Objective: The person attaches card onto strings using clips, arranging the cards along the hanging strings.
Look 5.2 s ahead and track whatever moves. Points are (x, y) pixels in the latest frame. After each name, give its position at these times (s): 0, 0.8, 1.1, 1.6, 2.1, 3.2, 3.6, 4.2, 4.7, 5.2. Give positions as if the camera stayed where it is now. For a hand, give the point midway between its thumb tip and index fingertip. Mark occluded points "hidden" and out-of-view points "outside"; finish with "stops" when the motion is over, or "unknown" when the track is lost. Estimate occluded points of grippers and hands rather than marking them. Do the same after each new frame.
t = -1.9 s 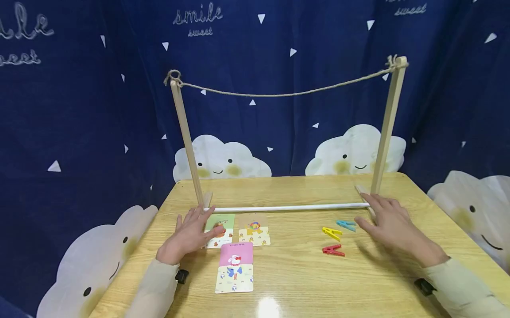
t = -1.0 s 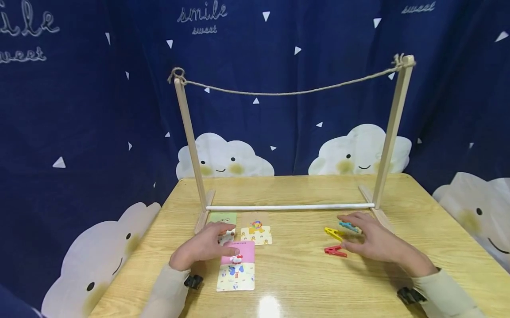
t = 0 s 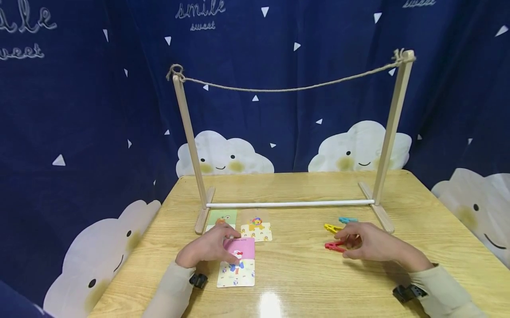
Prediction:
pink cartoon card: (237, 263) (237, 263) (237, 264) (237, 264) (236, 264) (236, 264) (234, 263) (236, 260) (237, 255) (233, 244)
red clothespin: (335, 246) (338, 248) (339, 249) (341, 250) (340, 250) (339, 246) (338, 245) (338, 241) (338, 235) (335, 229)
left hand: (243, 249) (242, 251) (242, 251) (241, 250) (241, 248) (242, 243) (242, 241) (242, 236) (240, 232) (235, 221)
right hand: (341, 246) (343, 249) (344, 249) (345, 250) (344, 250) (343, 247) (342, 246) (341, 243) (340, 236) (335, 228)

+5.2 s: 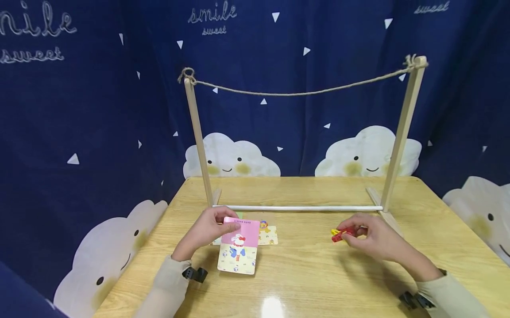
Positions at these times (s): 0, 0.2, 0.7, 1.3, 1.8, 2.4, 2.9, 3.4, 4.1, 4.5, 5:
pink cartoon card: (239, 246) (237, 242) (236, 228) (235, 212) (235, 202) (234, 186) (232, 175) (231, 166) (229, 150) (227, 143) (227, 136)
red clothespin: (343, 235) (342, 227) (336, 213) (328, 190) (319, 169) (308, 151) (297, 133) (288, 121) (269, 98) (259, 86) (253, 81)
left hand: (241, 224) (239, 220) (236, 209) (234, 194) (234, 184) (233, 170) (228, 159) (227, 151) (224, 133) (222, 123) (222, 114)
right hand: (343, 233) (341, 227) (339, 212) (331, 190) (322, 169) (313, 147) (302, 127) (293, 115) (272, 92) (263, 80) (258, 72)

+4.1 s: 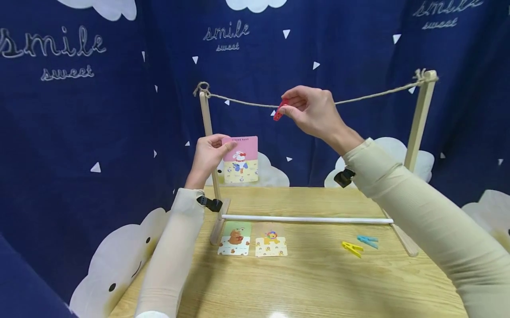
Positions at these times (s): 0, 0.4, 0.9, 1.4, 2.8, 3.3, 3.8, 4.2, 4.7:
pink cartoon card: (241, 160) (238, 153) (238, 146) (241, 140) (241, 136) stops
red clothespin: (280, 110) (271, 99) (265, 94) (258, 94) (247, 104) (245, 106) stops
left hand: (236, 143) (234, 134) (234, 126) (237, 120) (238, 115) stops
right hand: (283, 105) (275, 94) (270, 86) (262, 85) (250, 95) (247, 97) stops

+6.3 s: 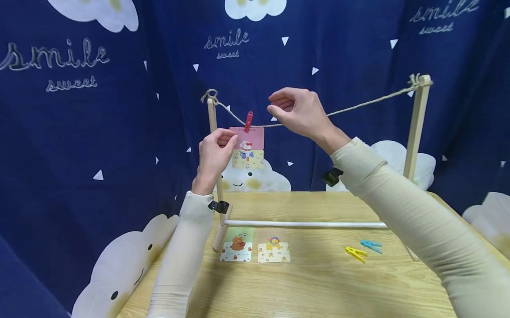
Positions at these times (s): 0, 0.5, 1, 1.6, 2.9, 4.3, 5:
left hand: (238, 135) (247, 157) (256, 180) (267, 204) (273, 226) (274, 238) (274, 239)
right hand: (271, 106) (296, 140) (322, 168) (343, 191) (364, 221) (361, 254) (361, 257)

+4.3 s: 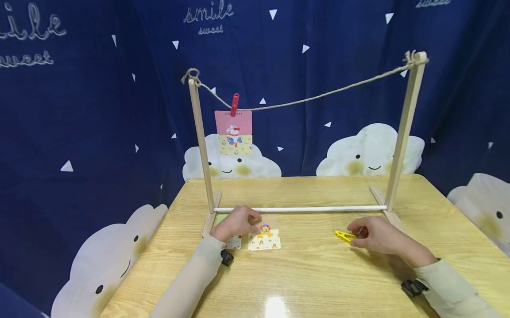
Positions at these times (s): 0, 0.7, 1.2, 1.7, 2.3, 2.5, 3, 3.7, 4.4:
tan and yellow lion card: (264, 234) (265, 237) (266, 239) (265, 238) (265, 236) (265, 236) (266, 234) (266, 229) (271, 222)
yellow clothespin: (345, 236) (346, 236) (346, 237) (345, 236) (344, 236) (344, 236) (344, 233) (344, 227) (345, 224)
left hand: (264, 224) (265, 226) (265, 227) (265, 226) (264, 224) (265, 223) (265, 220) (266, 210) (268, 204)
right hand: (350, 237) (350, 241) (352, 242) (352, 241) (350, 241) (350, 240) (351, 237) (353, 229) (353, 226)

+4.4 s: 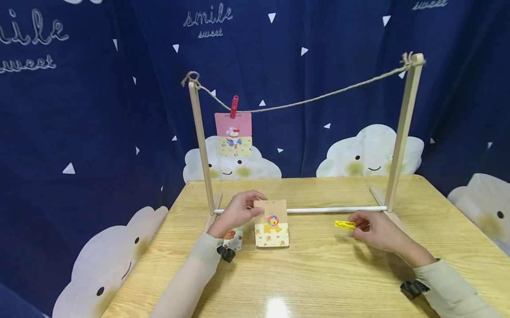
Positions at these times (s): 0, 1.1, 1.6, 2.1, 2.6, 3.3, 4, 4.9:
tan and yellow lion card: (271, 223) (270, 212) (271, 209) (268, 205) (265, 203) (267, 200) (274, 194) (279, 178)
yellow clothespin: (345, 224) (348, 218) (348, 215) (349, 214) (346, 212) (345, 209) (343, 200) (334, 194)
left hand: (268, 205) (267, 198) (266, 195) (264, 193) (263, 191) (265, 186) (270, 180) (273, 165)
right hand: (353, 226) (355, 218) (356, 216) (355, 215) (352, 211) (349, 206) (346, 198) (339, 191)

